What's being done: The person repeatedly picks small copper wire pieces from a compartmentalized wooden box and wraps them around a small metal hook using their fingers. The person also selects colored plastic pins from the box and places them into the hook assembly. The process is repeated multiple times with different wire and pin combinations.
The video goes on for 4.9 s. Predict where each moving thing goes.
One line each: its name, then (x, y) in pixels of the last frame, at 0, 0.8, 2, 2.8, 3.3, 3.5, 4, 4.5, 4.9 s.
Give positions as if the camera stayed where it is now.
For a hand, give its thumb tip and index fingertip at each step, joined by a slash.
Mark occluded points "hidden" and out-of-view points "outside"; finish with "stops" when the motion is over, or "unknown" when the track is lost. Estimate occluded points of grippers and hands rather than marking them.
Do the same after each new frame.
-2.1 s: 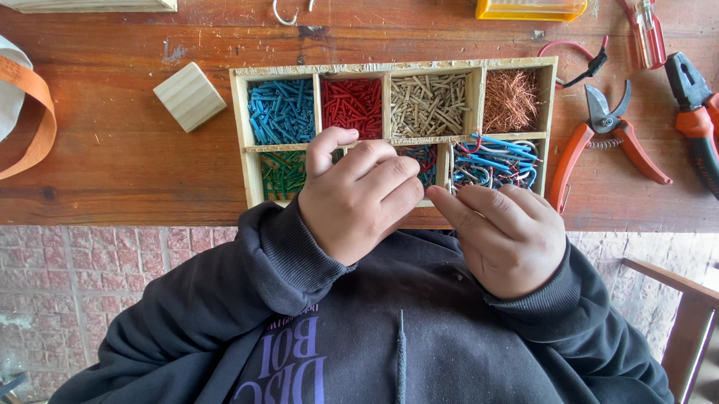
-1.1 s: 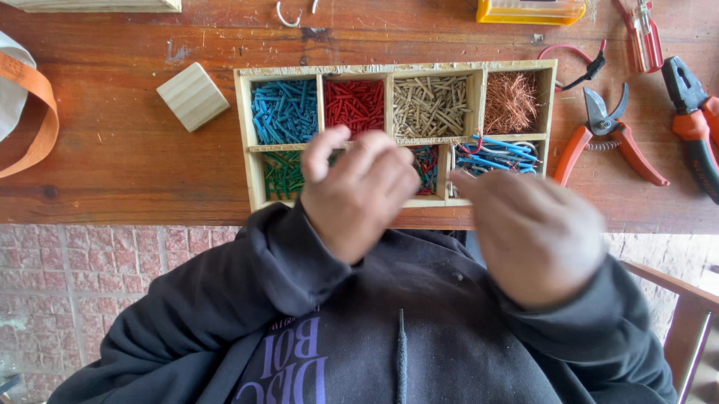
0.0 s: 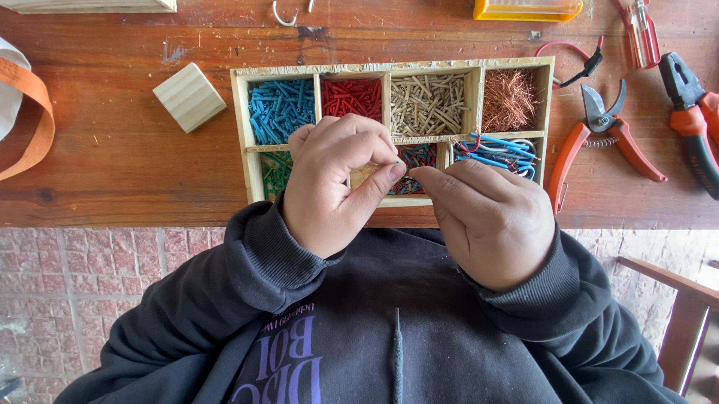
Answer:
metal tweezers: (409, 177) (422, 173) (414, 167) (405, 162) (398, 160) (398, 160) (440, 199) (439, 199) (418, 138)
left hand: (405, 163)/(393, 176) (404, 156)/(395, 169) (277, 104)/(271, 109) (237, 85)/(250, 88) (239, 86)/(252, 89) (237, 85)/(251, 89) (310, 159)/(311, 147) (367, 199)/(380, 184) (268, 146)/(290, 149)
right hand: (441, 185)/(411, 171) (439, 178)/(427, 164) (433, 169)/(427, 165) (414, 163)/(411, 166) (411, 161)/(407, 167) (410, 162)/(406, 166) (451, 197)/(450, 192) (442, 210)/(438, 209) (436, 144)/(430, 136)

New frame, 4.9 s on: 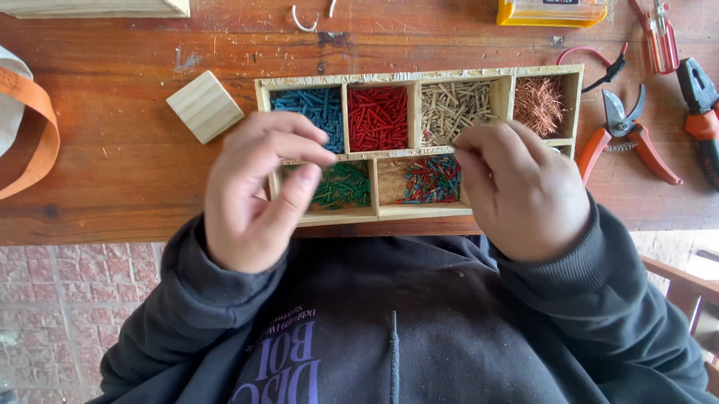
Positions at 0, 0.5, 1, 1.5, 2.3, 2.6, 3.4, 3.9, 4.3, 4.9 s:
metal tweezers: (449, 146) (423, 183) (418, 174) (432, 182) (457, 197) (467, 198) (454, 195) (470, 201) (482, 204) (511, 215)
short white insulated wire piece: hidden hidden hidden hidden (435, 192) (444, 189) (435, 190) (450, 197) (459, 200) (504, 214)
left hand: (310, 162)/(329, 163) (223, 101)/(251, 98) (245, 105)/(267, 104) (246, 103)/(268, 104) (260, 112)/(277, 110) (313, 146)/(322, 139) (429, 144)/(412, 176) (399, 167)/(386, 182) (406, 197)/(393, 185) (511, 209)/(512, 213)
right hand: (469, 152)/(462, 144) (435, 190)/(431, 183) (427, 180)/(430, 185) (423, 180)/(427, 191) (468, 199)/(461, 194) (474, 200)/(472, 195) (470, 200)/(462, 192) (485, 205)/(477, 196) (496, 206)/(489, 199) (520, 215)/(515, 206)

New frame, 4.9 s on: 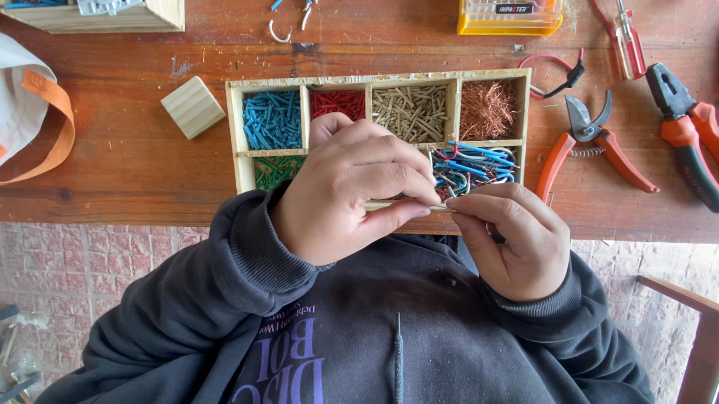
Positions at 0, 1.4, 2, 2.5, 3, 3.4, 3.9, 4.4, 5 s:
metal tweezers: (452, 210) (539, 144) (536, 122) hidden hidden hidden hidden hidden hidden
short white insulated wire piece: (438, 206) (540, 140) (526, 116) hidden hidden hidden hidden hidden hidden
left hand: (438, 199)/(435, 203) (538, 135)/(538, 139) (529, 112)/(547, 86) (534, 107)/(517, 116) (544, 81)/(524, 114) (554, 64)/(531, 98) (550, 83)/(557, 89) (540, 70)/(560, 74) (542, 88)/(525, 110)
right hand: (460, 210)/(456, 201) (565, 159)/(544, 144) (573, 135)/(550, 121) (563, 143)/(530, 122) (548, 138)/(536, 130) (534, 131)/(527, 127) (559, 137)/(531, 126) (529, 127)/(531, 138) (550, 139)/(537, 153)

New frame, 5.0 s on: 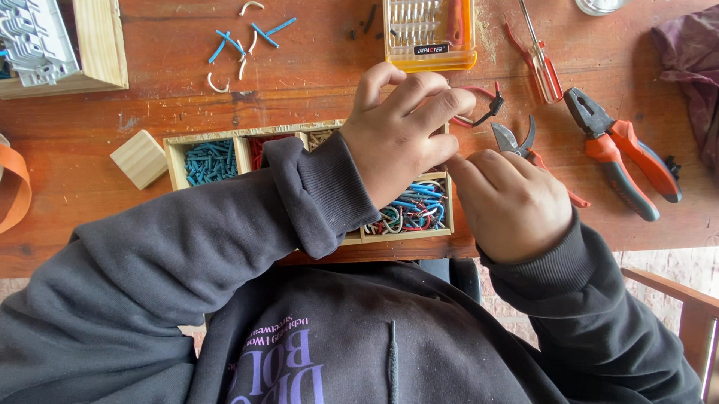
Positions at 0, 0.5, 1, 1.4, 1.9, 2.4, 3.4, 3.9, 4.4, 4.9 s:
metal tweezers: hidden hidden (441, 144) (436, 140) (432, 138) (431, 137) (431, 137) (430, 137) (444, 157) (430, 156)
left hand: (455, 123)/(442, 144) (430, 146)/(426, 142) (433, 127)/(426, 123) (433, 126)/(423, 122) (432, 123)/(429, 122) (430, 123)/(428, 123) (428, 126)/(417, 127) (428, 124)/(418, 126) (426, 129)/(409, 141) (425, 119)/(418, 137)
right hand: (472, 168)/(462, 181) (479, 176)/(450, 154) (447, 151)/(439, 134) (442, 147)/(436, 131) (445, 147)/(433, 137) (442, 142)/(436, 134) (440, 142)/(434, 137) (438, 141)/(436, 136) (448, 159)/(439, 144) (450, 164)/(436, 153)

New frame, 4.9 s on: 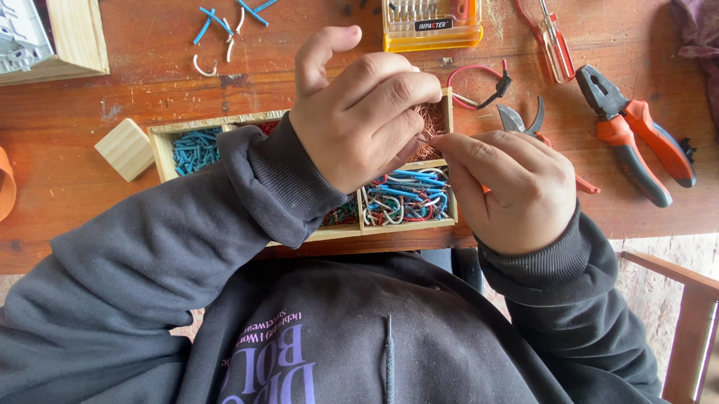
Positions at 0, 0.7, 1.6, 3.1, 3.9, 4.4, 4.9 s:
metal tweezers: (431, 140) (425, 146) (312, 192) (357, 225) (366, 164) (342, 180) (319, 194)
left hand: (426, 100)/(418, 120) (356, 122)/(354, 130) (169, 154)/(174, 164) (232, 195)/(216, 193) (205, 184)/(205, 179) (122, 147)/(153, 143) (129, 142)/(160, 140)
right hand: (453, 149)/(438, 137) (437, 146)/(426, 136) (316, 191)/(322, 193) (362, 220)/(362, 221) (382, 175)/(380, 167) (353, 214)/(343, 197) (327, 200)/(327, 194)

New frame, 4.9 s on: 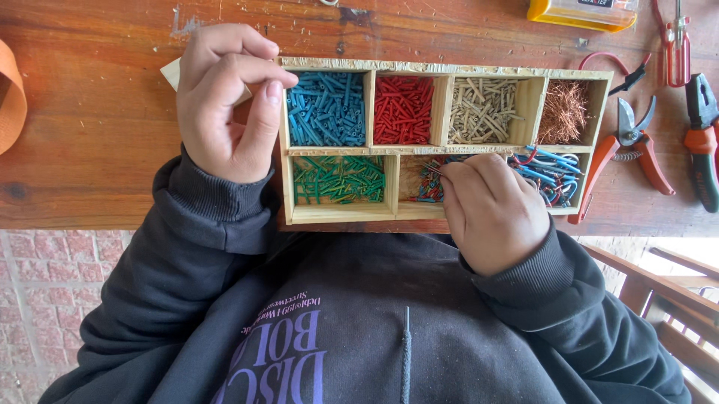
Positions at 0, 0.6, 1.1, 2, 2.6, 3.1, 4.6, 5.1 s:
metal tweezers: (436, 171) (438, 169) (424, 169) (508, 151) (543, 205) (509, 199) (507, 184) (496, 187)
left hand: (270, 78)/(291, 81) (271, 85)/(292, 87) (274, 85)/(294, 87) (274, 82)/(292, 85) (256, 74)/(276, 80) stops
right hand: (447, 178)/(445, 171) (451, 175)/(446, 170) (432, 175)/(428, 168) (523, 156)/(518, 149) (525, 190)/(523, 189) (520, 198)/(514, 190) (521, 185)/(525, 182) (505, 186)/(501, 184)

